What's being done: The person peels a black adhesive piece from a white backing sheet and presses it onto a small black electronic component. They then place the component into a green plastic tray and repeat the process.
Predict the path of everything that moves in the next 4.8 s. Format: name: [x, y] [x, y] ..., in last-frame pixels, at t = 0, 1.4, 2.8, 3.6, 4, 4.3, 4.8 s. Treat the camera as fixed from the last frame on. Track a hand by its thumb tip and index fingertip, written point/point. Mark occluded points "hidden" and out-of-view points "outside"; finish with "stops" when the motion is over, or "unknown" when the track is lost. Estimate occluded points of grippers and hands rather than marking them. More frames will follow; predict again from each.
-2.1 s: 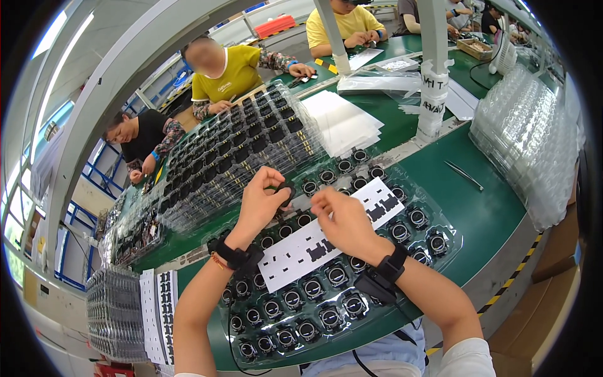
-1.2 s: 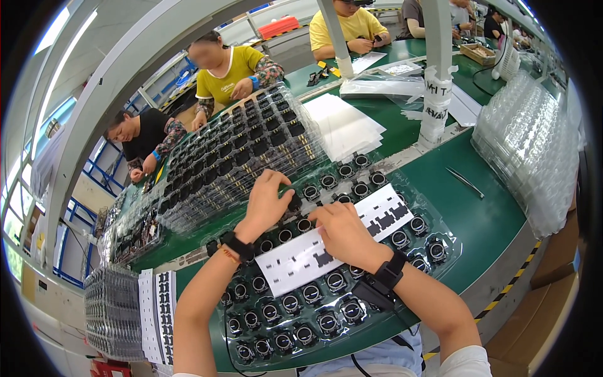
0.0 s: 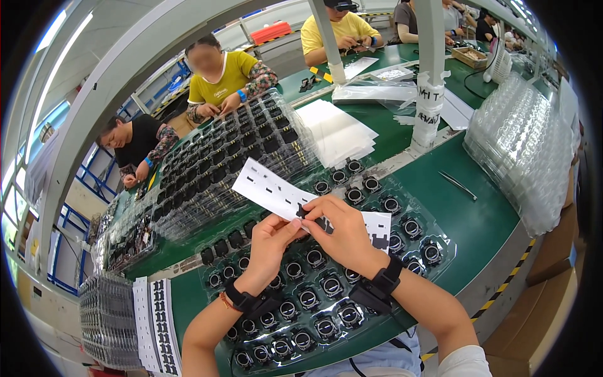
white backing sheet: [309, 208] [317, 251] stops
small black electronic component: [304, 198] [304, 198] [297, 213] stops
black adhesive piece: [303, 211] [330, 180] [303, 212] [303, 214] [304, 213] [303, 215] [299, 213]
left hand: [295, 219]/[301, 213] [295, 218]/[293, 220] [306, 231]/[304, 200] [309, 232]/[305, 200] [309, 230]/[306, 200] [308, 231]/[305, 200] [299, 216]/[299, 196]
right hand: [308, 225]/[313, 216] [340, 184]/[340, 174] [312, 213]/[312, 209] [312, 213]/[312, 211] [313, 212]/[314, 211] [312, 213]/[311, 210] [313, 212]/[311, 205]

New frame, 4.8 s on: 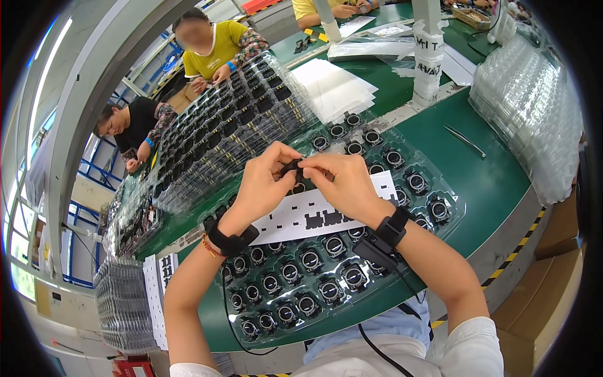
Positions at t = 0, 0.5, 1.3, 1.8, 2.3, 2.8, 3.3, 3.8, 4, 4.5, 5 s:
white backing sheet: [318, 210] [318, 210] [327, 191] [296, 158] [293, 151] [292, 159] [291, 162] [284, 161] [281, 160] [278, 162] [275, 165]
small black electronic component: [293, 171] [291, 153] [299, 153] stops
black adhesive piece: [294, 170] [291, 153] [300, 154] hidden hidden hidden hidden hidden hidden hidden hidden
black adhesive piece: [315, 221] [315, 221] [306, 189] [301, 170] [302, 166] [300, 167] [304, 165] [300, 161] [297, 168] stops
black adhesive piece: [333, 218] hidden hidden [315, 185] [314, 187] [314, 189] [313, 191] hidden hidden hidden hidden
left hand: [297, 174]/[296, 153] [291, 147]/[286, 138] [270, 131]/[269, 130] [289, 176]/[295, 169] [295, 175]/[298, 168] [295, 179]/[295, 163] [293, 184]/[295, 172] [296, 185]/[297, 173] [296, 184]/[296, 170] [293, 181]/[289, 165] [288, 183]/[285, 162]
right hand: [311, 169]/[308, 162] [314, 200]/[305, 182] [324, 178]/[319, 171] [327, 153]/[330, 143] [307, 180]/[313, 170] [308, 174]/[311, 171] [313, 169]/[315, 170] [313, 166]/[318, 161] [307, 174]/[313, 169] [304, 180]/[305, 178] [303, 177]/[305, 177]

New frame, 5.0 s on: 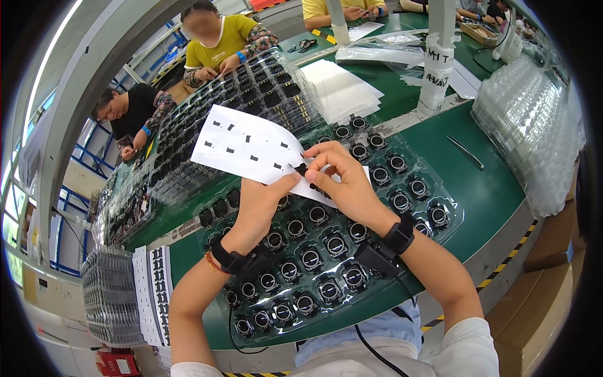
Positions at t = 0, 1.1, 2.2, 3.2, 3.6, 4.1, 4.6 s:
white backing sheet: [285, 160] [288, 172] [282, 173] stops
black adhesive piece: [301, 169] [302, 169] [297, 172] [296, 180] [296, 181] [295, 181] [297, 186]
left hand: [294, 179]/[291, 158] [295, 185]/[289, 165] stops
right hand: [310, 175]/[312, 175] [310, 175]/[313, 170] [306, 176]/[307, 181] [305, 189]/[307, 187] [306, 186]/[307, 186] [306, 188]/[310, 185] [306, 191]/[307, 186]

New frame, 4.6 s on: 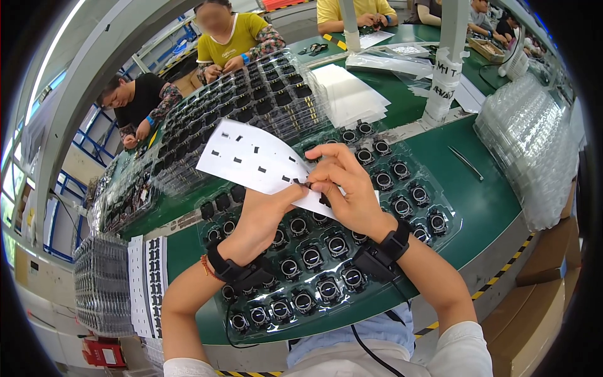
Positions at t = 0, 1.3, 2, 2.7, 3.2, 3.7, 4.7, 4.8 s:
white backing sheet: [287, 173] [293, 200] [305, 229] stops
small black electronic component: [332, 144] [332, 144] [331, 145] [356, 142] [356, 145] [358, 147] [331, 142] [330, 142]
black adhesive piece: [303, 184] [344, 122] [359, 144] [362, 139] [358, 144] [358, 147] [330, 142] [330, 142]
black adhesive piece: hidden [312, 213] [299, 234] stops
black adhesive piece: hidden [332, 220] [316, 242] stops
left hand: [302, 186]/[299, 167] [284, 204]/[285, 193] [320, 152]/[327, 145] [350, 164]/[340, 150] [352, 163]/[358, 132] [357, 163]/[360, 135] [333, 138]/[325, 130] [332, 139]/[325, 131]
right hand: [312, 189]/[314, 184] [351, 134]/[348, 135] [370, 142]/[365, 135] [370, 142]/[371, 137] [369, 148]/[368, 145] [368, 149]/[367, 144] [411, 174]/[408, 153] [414, 176]/[410, 154]

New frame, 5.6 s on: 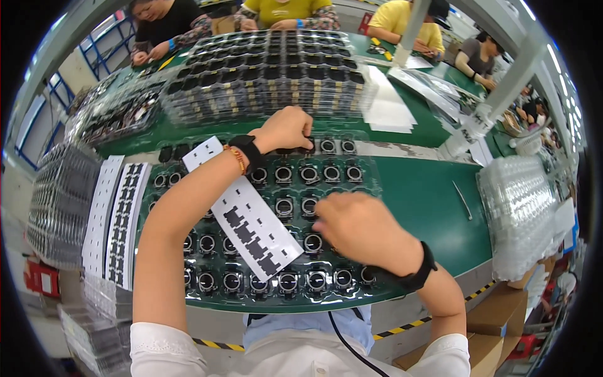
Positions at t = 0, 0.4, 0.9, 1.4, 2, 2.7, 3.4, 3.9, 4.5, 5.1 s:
white backing sheet: [241, 213] [233, 216] [360, 128] [370, 141] [354, 141] [354, 146] [378, 158] stops
small black electronic component: [327, 145] [327, 145] [327, 145] hidden hidden hidden [323, 149] [349, 138] [355, 147] [336, 134]
black adhesive piece: [234, 217] [230, 223] [348, 111] [373, 140] [367, 145] [373, 147] [371, 145] [369, 141] [360, 147] [335, 133]
black adhesive piece: [244, 233] [244, 238] [355, 132] hidden hidden [369, 169] hidden hidden hidden hidden
left hand: [308, 148]/[304, 136] [309, 146]/[306, 130] [295, 106]/[283, 103] [357, 141]/[357, 137] [357, 147]/[359, 142] [350, 145]/[356, 143] [328, 148]/[315, 140] [340, 148]/[345, 129] [341, 159]/[350, 137] [336, 138]/[334, 121]
right hand: [321, 231]/[326, 215] [280, 233]/[275, 210] [384, 140]/[382, 134] [370, 151]/[378, 143] [366, 154]/[367, 154] [378, 148]/[374, 151] [374, 147]/[373, 140] [373, 147]/[374, 144] [364, 154]/[364, 152] [386, 150]/[397, 127]

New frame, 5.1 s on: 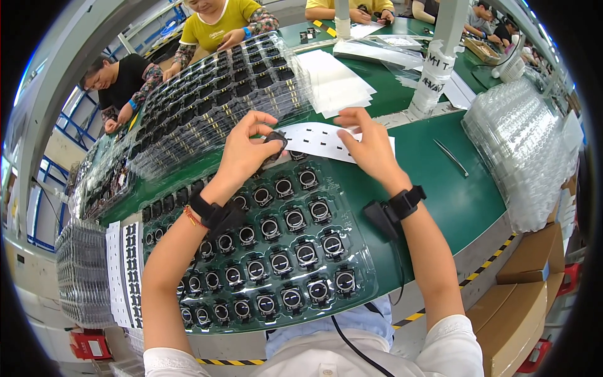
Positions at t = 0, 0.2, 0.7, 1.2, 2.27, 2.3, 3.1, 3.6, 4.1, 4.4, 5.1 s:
white backing sheet: [337, 143] [334, 143] [343, 137] [329, 131] [297, 126] [297, 126] [294, 129] [286, 127] [289, 126] [285, 129] [279, 135]
small black electronic component: [275, 142] [274, 149] [275, 157] hidden hidden hidden hidden hidden hidden hidden hidden
black adhesive piece: [275, 141] [274, 148] [275, 157] hidden hidden hidden hidden hidden hidden hidden hidden
black adhesive piece: hidden hidden [354, 151] [322, 138] [311, 131] [312, 131] [311, 138] [316, 136] [314, 137] [310, 139] [307, 143]
left hand: [280, 145]/[274, 128] [272, 149]/[270, 137] [275, 148]/[266, 144] [313, 141]/[313, 147] [306, 142]/[306, 149] [306, 142]/[305, 150] [300, 144]/[298, 136] [305, 153]/[302, 140] [309, 151]/[304, 138] [303, 150]/[300, 139] [299, 151]/[294, 137]
right hand: [339, 135]/[344, 106] [350, 146]/[352, 116] [361, 128]/[364, 117] [347, 115]/[348, 106] [318, 145]/[321, 138] [318, 145]/[321, 138] [319, 143]/[318, 146] [322, 138]/[317, 144] [317, 142]/[320, 146] [314, 146]/[317, 148] [311, 153]/[314, 152]

